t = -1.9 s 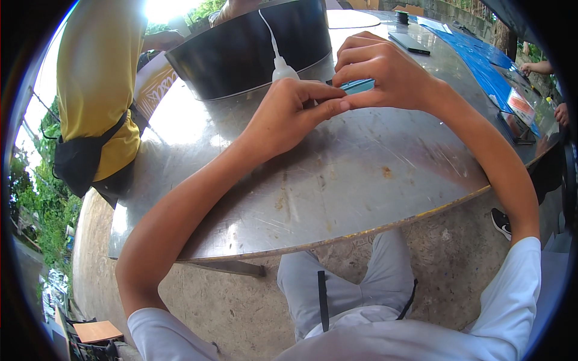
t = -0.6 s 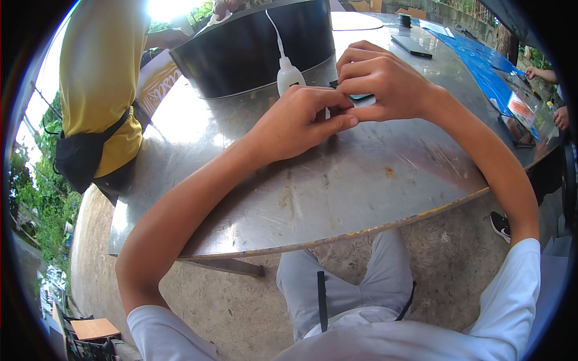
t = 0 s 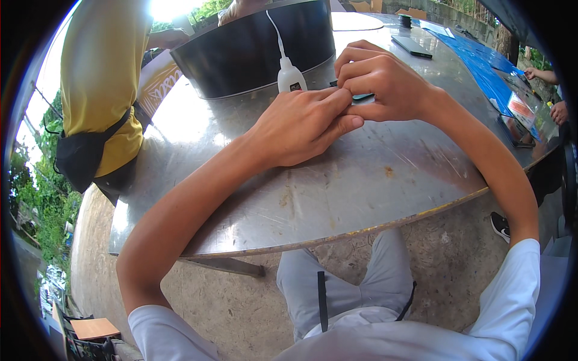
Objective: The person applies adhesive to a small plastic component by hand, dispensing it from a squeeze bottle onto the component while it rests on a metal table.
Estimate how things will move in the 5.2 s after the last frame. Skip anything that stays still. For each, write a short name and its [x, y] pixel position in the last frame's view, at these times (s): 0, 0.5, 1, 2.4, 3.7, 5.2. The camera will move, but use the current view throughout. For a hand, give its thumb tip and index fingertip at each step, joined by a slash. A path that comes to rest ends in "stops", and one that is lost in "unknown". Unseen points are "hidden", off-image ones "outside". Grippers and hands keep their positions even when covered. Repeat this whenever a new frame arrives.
white glue squeeze bottle with long nozzle: [291, 79] [291, 79] [291, 79] [291, 79] [291, 79] [114, 127]
left hand: [360, 123]/[338, 112] [354, 124]/[339, 111] [352, 114]/[341, 97] [345, 124]/[343, 113] [344, 104]/[351, 77] [122, 115]/[126, 110]
right hand: [352, 106]/[354, 95] [353, 105]/[354, 95] [339, 101]/[347, 89] [348, 115]/[352, 100] [351, 84]/[355, 71] [346, 78]/[357, 78]

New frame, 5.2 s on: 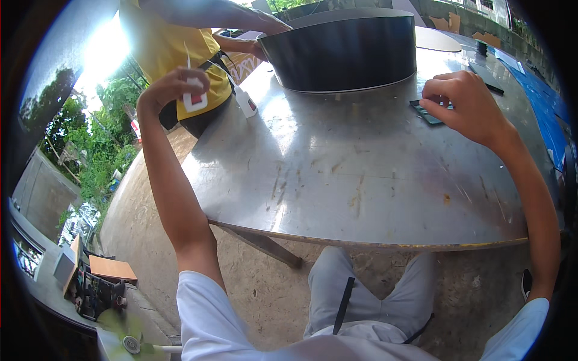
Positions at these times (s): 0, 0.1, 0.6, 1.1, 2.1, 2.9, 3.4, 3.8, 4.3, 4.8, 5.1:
white glue squeeze bottle with long nozzle: [194, 95] [196, 109] [205, 102] [201, 96] [202, 92] [203, 91] [205, 91] [210, 92] [214, 98] [230, 116] [232, 114]
left hand: [205, 85]/[209, 82] [204, 103]/[206, 101] [206, 100]/[218, 93] [201, 95]/[215, 90] [200, 89]/[217, 83] [201, 91]/[219, 82] [203, 89]/[221, 81] [207, 90]/[225, 80] [210, 96]/[230, 88] [225, 118]/[240, 107] [219, 117]/[236, 107]

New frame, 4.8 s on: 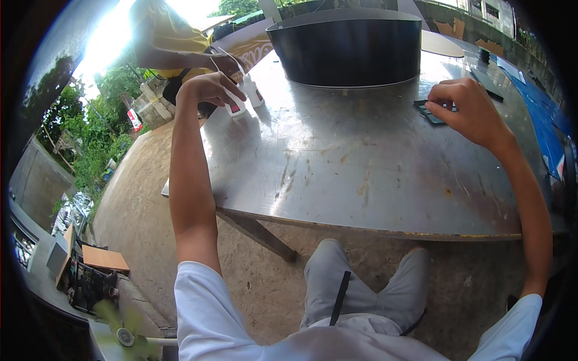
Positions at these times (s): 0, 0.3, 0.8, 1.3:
left hand: [229, 106]/[244, 96] [223, 105]/[240, 97] [303, 156]/[317, 109] [318, 222]/[318, 176]
right hand: [433, 104]/[438, 103] [433, 104]/[436, 103] [414, 146]/[419, 141] [401, 195]/[401, 157]

